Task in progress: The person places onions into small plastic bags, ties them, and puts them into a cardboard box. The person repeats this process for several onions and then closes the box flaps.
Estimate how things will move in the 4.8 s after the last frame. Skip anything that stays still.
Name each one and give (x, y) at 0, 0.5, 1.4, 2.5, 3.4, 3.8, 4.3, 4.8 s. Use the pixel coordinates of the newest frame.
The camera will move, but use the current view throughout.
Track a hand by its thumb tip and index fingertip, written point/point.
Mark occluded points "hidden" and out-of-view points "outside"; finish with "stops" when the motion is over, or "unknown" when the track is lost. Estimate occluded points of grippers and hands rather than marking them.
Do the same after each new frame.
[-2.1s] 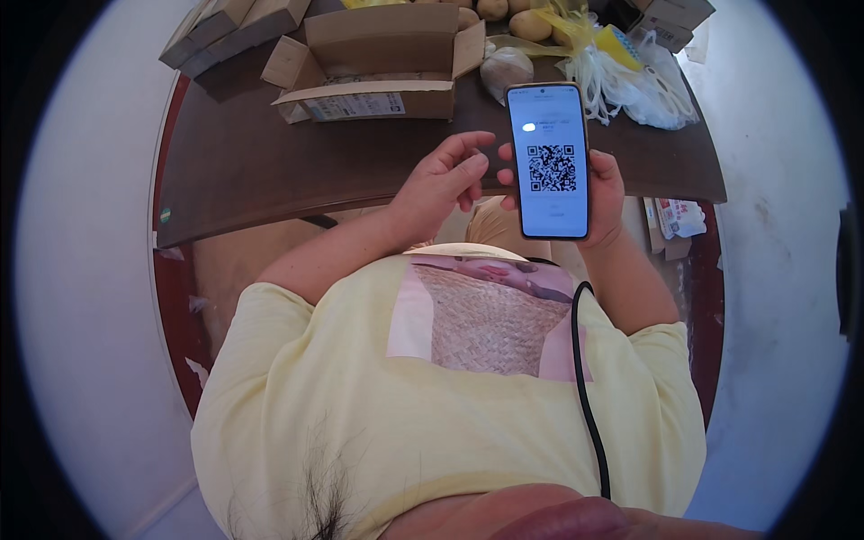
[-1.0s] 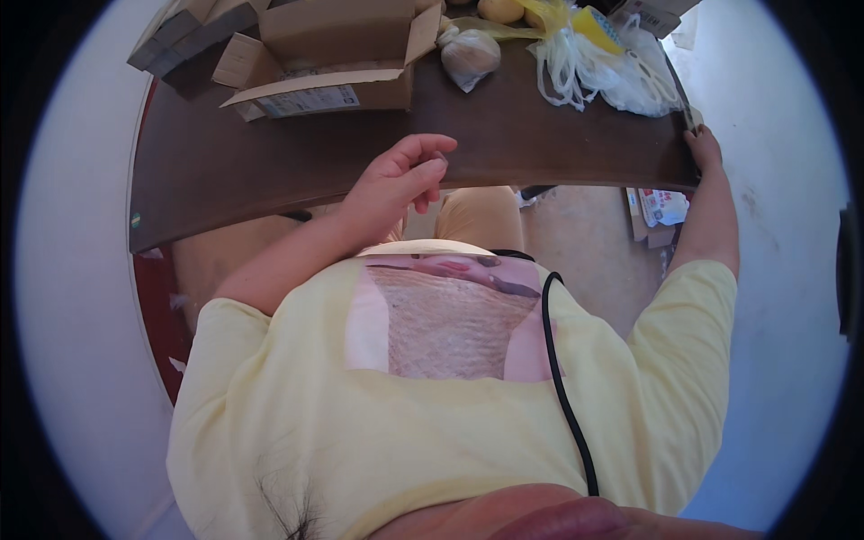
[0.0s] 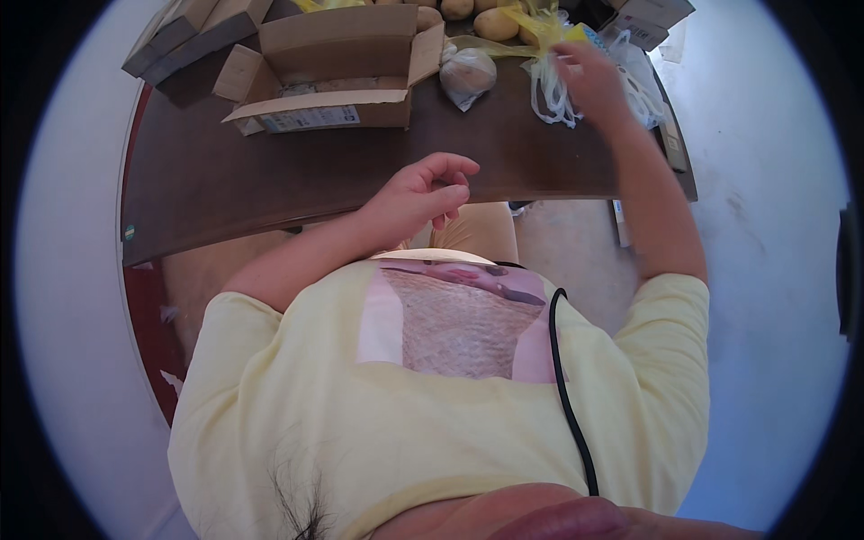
potato wrapped in a white plastic bag: (467, 74) (484, 78) (517, 171) (451, 190) (456, 211) (440, 212) (423, 205) (407, 192)
left hand: (461, 195)/(474, 172) (431, 212)/(446, 187) (486, 218)/(489, 118) (450, 220)/(459, 150) (448, 193)/(478, 141) (457, 225)/(485, 176) (455, 202)/(461, 185) (444, 174)/(447, 159)
right hand: (556, 60)/(555, 47) (475, 86)/(488, 58) (522, 206)/(510, 125) (582, 88)/(567, 69) (519, 98)/(519, 99) (479, 92)/(477, 92) (497, 82)/(485, 81) (540, 66)/(525, 64)

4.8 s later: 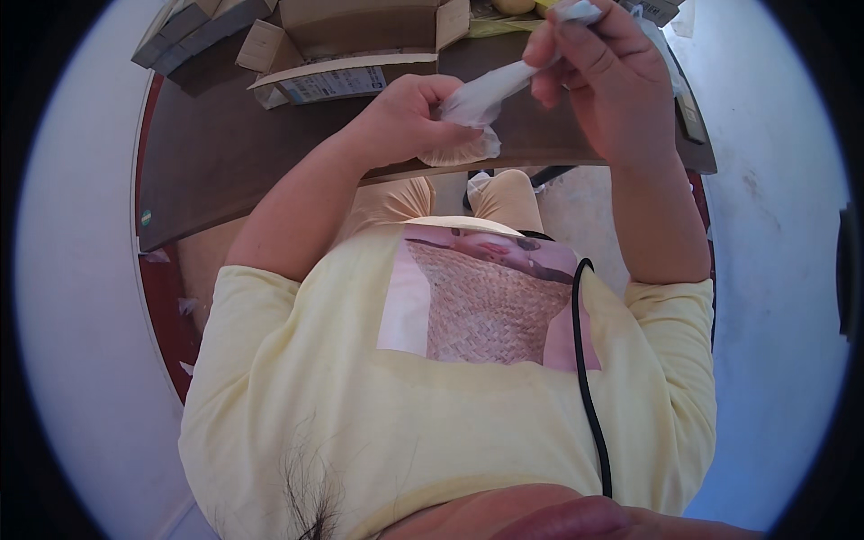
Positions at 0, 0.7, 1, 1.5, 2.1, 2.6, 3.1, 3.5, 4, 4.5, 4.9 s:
potato wrapped in a white plastic bag: (456, 135) (429, 144) (433, 151) (531, 115) (472, 126) (512, 194) (517, 90) (504, 162) (494, 164) (503, 139) (490, 111)
left hand: (478, 135)/(479, 121) (441, 138)/(438, 116) (430, 151)/(432, 134) (488, 54)/(491, 58) (480, 109)/(473, 101) (486, 175)/(484, 162) (494, 83)/(489, 84) (500, 150)/(509, 139) (489, 143)/(505, 126) (490, 168)/(507, 118) (474, 146)/(474, 83)
right hand: (570, 23)/(556, 22) (601, 89)/(591, 79) (603, 117)/(593, 114) (528, 119)/(527, 105) (547, 142)/(547, 135) (536, 116)/(532, 101) (502, 128)/(502, 130) (527, 146)/(523, 123) (510, 132)/(490, 134) (525, 116)/(495, 115) (517, 130)/(500, 98)

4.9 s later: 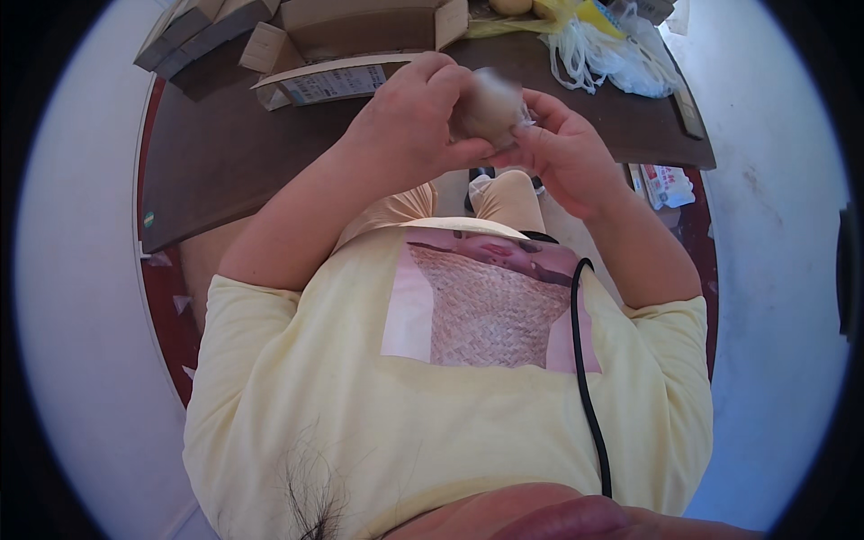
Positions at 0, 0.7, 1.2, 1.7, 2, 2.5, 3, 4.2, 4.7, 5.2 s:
potato wrapped in a white plastic bag: (489, 109) (437, 87) (393, 23) (419, 65) (419, 76) (409, 74) (381, 54) (386, 48) stops
open cardboard box: (354, 50) (354, 50) (354, 50) (374, 42) (368, 53) (354, 58) (330, 65) stops
left hand: (473, 144)/(472, 81) (449, 127)/(437, 62) (401, 37)/(397, 33) (433, 61)/(420, 67) (434, 72)/(407, 82) (433, 71)/(391, 86) (390, 58)/(378, 75) (389, 34)/(407, 8) (442, 96)/(461, 70) (470, 104)/(486, 79)
right hand: (515, 127)/(498, 97) (482, 109)/(470, 83) (490, 78)/(487, 63) (454, 106)/(452, 73) (453, 103)/(451, 69) (442, 104)/(436, 69) (417, 86)/(417, 61) (605, 48)/(596, 30) (580, 8)/(581, 13) outside

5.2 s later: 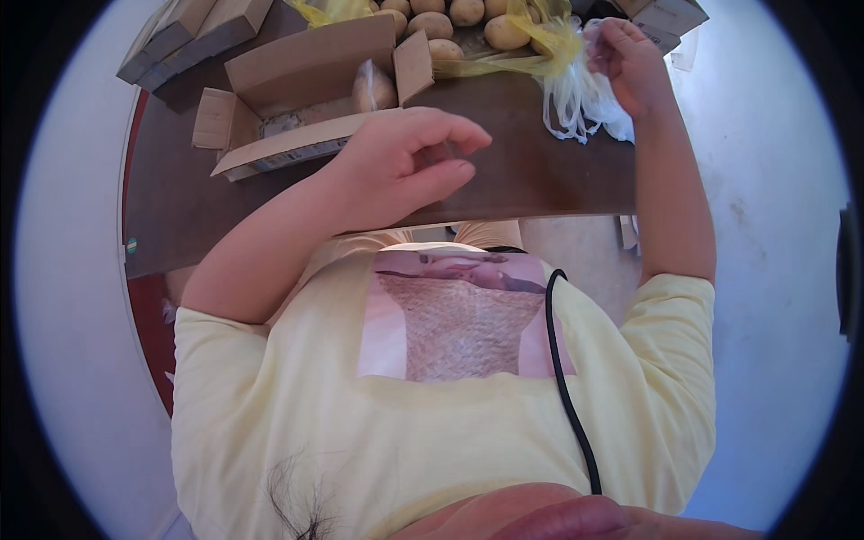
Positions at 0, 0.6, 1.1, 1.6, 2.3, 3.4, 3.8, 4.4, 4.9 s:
small clear plastic bag: (594, 47) (500, 131) (483, 158) (488, 157) (492, 160) (475, 167) (484, 169) (486, 161) (484, 174)
left hand: (453, 173)/(473, 142) (473, 159)/(471, 131) (457, 146)/(469, 142) (454, 159)/(464, 153) (447, 143)/(455, 158) (448, 143)/(438, 148) (463, 157)/(451, 158) (447, 126)/(447, 133) (469, 142)/(458, 156)
right hand: (609, 25)/(599, 27) (470, 183)/(466, 168) (542, 142)/(538, 103) (543, 105)/(531, 109) (554, 138)/(558, 123) (509, 177)/(492, 168) (513, 159)/(536, 162) (519, 200)/(529, 156) (523, 219)/(528, 143)

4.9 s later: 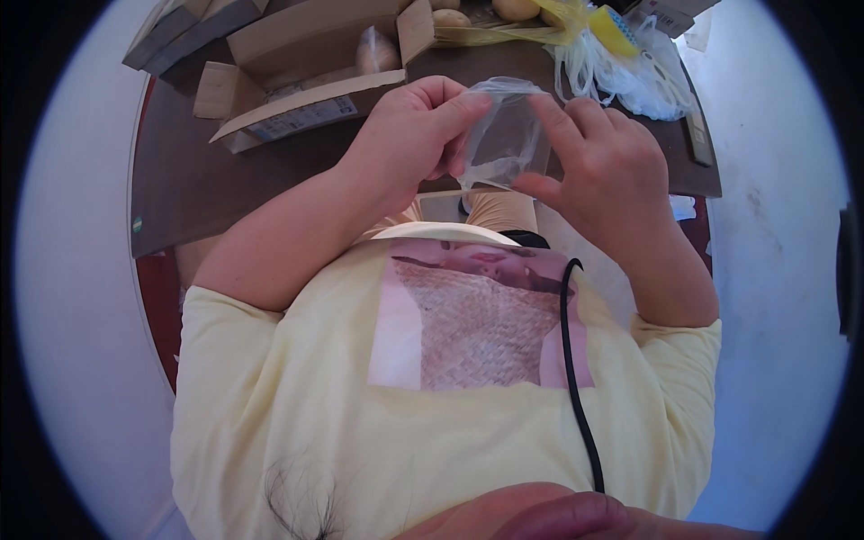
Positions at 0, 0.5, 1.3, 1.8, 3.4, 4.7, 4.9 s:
small clear plastic bag: (499, 134) (515, 121) (519, 116) (517, 106) (494, 139) (505, 115) (507, 124)
small yellow-brown potato: (450, 22) (450, 22) (450, 22) (450, 22) (518, 117) (506, 130) (505, 139)
left hand: (483, 99)/(471, 114) (476, 107)/(460, 126) (487, 82)/(489, 102) (477, 75)/(487, 90) (483, 89)/(487, 101) (463, 93)/(453, 68) (502, 75)/(499, 37)
right hand: (542, 187)/(546, 102) (563, 194)/(588, 98) (563, 157)/(566, 73) (555, 139)/(548, 60) (515, 136)/(536, 117) (561, 109)/(560, 102) (557, 108)/(557, 102)

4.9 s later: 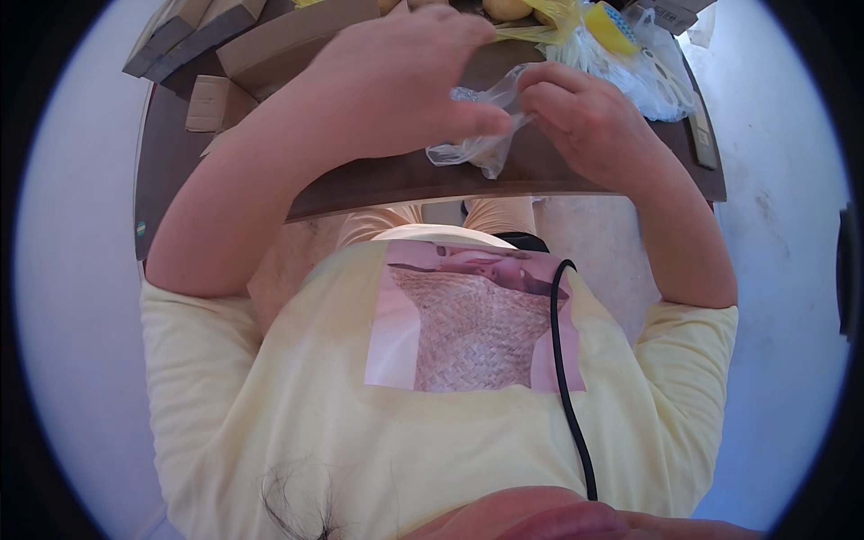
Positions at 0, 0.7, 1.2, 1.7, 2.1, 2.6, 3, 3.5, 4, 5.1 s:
small clear plastic bag: (489, 132) (485, 112) (481, 106) (497, 121) (498, 121) (506, 113) (507, 118) (520, 124) (488, 136) (505, 158)
small yellow-brown potato: (483, 150) (477, 130) (479, 134) (494, 145) (496, 139) (497, 133) (504, 130) (516, 138) (478, 165) (457, 181)
left hand: (480, 83)/(476, 42) (444, 58)/(433, 59) (435, 41)/(442, 44) (437, 91)/(465, 94) (431, 107)/(429, 106) (461, 99)/(448, 86) (485, 99)/(504, 73) (499, 106)/(504, 50) (458, 127)/(516, 140) (447, 135)/(483, 163)
right hand: (541, 114)/(541, 108) (553, 151)/(562, 146) (587, 133)/(582, 126) (572, 143)/(592, 131) (566, 136)/(588, 123) (558, 103)/(559, 89) (552, 103)/(530, 75) (530, 103)/(522, 97) (535, 121)/(519, 123) (576, 151)/(581, 102)

